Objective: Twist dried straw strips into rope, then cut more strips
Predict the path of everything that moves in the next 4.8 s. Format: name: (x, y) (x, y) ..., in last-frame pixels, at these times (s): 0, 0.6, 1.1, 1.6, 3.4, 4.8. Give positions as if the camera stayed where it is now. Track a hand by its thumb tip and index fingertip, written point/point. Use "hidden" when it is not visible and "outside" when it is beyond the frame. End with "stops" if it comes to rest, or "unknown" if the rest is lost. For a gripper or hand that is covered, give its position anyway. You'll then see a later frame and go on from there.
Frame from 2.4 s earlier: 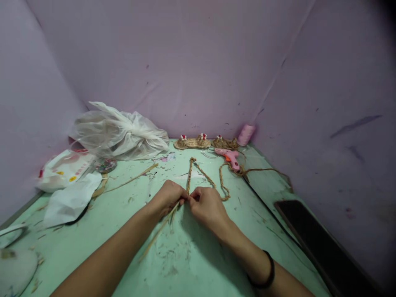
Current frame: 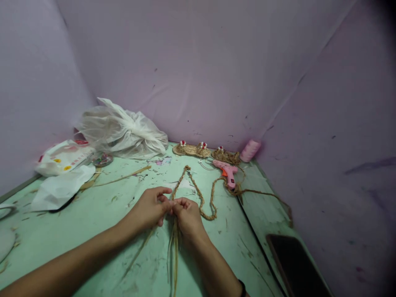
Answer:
braided straw rope: (176, 186) (175, 190) (176, 193) (175, 193) (176, 197) (176, 203)
small woven straw sandal: (200, 152) (200, 152) (200, 152) (200, 152) (172, 168) (163, 167)
left hand: (172, 201)/(172, 192) (169, 211)/(167, 215) (168, 214)/(164, 218) (169, 214)/(165, 216) (171, 216)/(171, 220) (172, 216)/(174, 220)
right hand: (172, 204)/(173, 209) (174, 207)/(173, 212) (180, 213)/(179, 216) (173, 223)/(172, 220) (183, 165)/(165, 163) (162, 177)/(171, 170)

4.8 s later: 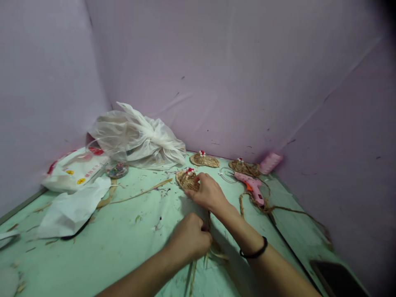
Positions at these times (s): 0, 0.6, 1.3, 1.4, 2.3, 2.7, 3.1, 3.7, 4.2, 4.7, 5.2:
braided straw rope: (209, 223) (225, 208) (208, 213) (208, 212) (208, 211) (209, 209) (209, 210) (215, 214) (212, 209) (213, 210) (213, 204)
small woven straw sandal: (187, 180) (186, 180) (208, 172) (208, 172) (225, 159) (214, 159) stops
left hand: (207, 240)/(209, 244) (203, 239)/(207, 244) (204, 240)/(207, 245) (205, 239)/(208, 244) (204, 239)/(208, 246) (204, 237)/(206, 245) (205, 237)/(206, 243) (216, 239)/(211, 241) (211, 237)/(207, 240) (212, 232)/(206, 234) (213, 234)/(206, 238)
right hand: (188, 192)/(196, 183) (190, 189)/(193, 185) (220, 162)/(216, 172) unknown

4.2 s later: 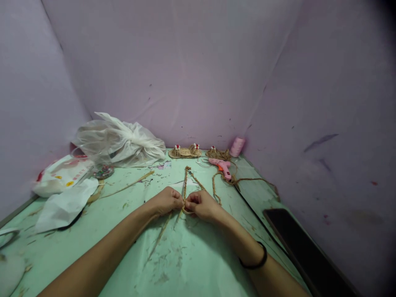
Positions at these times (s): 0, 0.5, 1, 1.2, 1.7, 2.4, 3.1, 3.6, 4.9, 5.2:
left hand: (183, 206)/(181, 209) (183, 202)/(179, 205) (184, 203)/(179, 207) (181, 206)/(178, 209) (184, 219)/(185, 221) (186, 200)/(186, 203) (185, 208)/(184, 211) (186, 207)/(183, 208) (166, 194)/(162, 200) (127, 168)/(126, 168)
right hand: (186, 206)/(186, 211) (221, 231)/(215, 223) (185, 206)/(184, 207) (187, 207)/(185, 209) (186, 206)/(185, 207) (185, 201)/(188, 205) (193, 207)/(192, 209) (190, 221)/(185, 219) (186, 206)/(187, 210) (184, 205)/(187, 211)

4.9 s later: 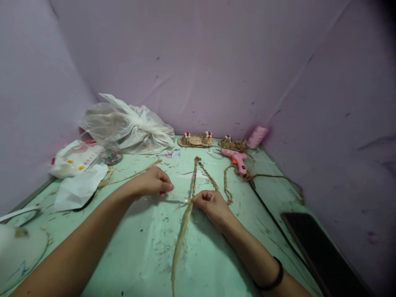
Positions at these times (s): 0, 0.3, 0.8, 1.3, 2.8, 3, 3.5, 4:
long dried straw strip: (135, 174) (135, 174) (160, 169) (164, 210) (170, 239) (152, 219) (149, 215) (179, 238)
left hand: (172, 187)/(169, 192) (133, 156)/(132, 156) (157, 171)/(159, 174) (183, 205)/(188, 206) (193, 201)/(187, 205) (190, 203)/(186, 206) (189, 204)/(186, 209) (191, 206)/(187, 210)

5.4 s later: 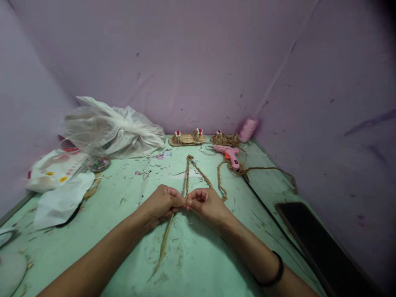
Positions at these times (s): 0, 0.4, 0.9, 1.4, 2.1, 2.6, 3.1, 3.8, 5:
left hand: (185, 204)/(185, 208) (183, 207)/(182, 210) (184, 207)/(184, 208) (187, 204)/(182, 206) (186, 204)/(183, 207) (182, 208)/(182, 213) (189, 230)/(194, 226) (185, 207)/(180, 213) (187, 210)/(185, 212)
right hand: (186, 204)/(187, 205) (192, 205)/(192, 209) (187, 218)/(182, 215) (188, 198)/(187, 205) (202, 197)/(197, 191) (187, 206)/(189, 210) (184, 206)/(186, 206) (187, 206)/(190, 211) (219, 246)/(223, 251)

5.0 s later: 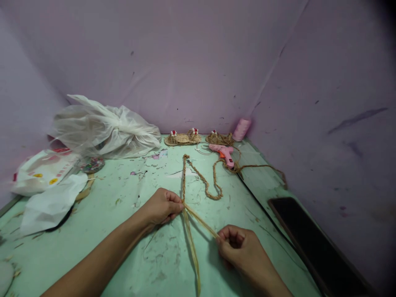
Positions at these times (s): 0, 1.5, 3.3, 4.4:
left hand: (183, 208)/(182, 210) (180, 209)/(178, 214) (186, 226)/(188, 229) (178, 211)/(177, 216)
right hand: (215, 242)/(219, 247) (189, 208)/(190, 214) (178, 203)/(182, 206) (183, 220)/(180, 224)

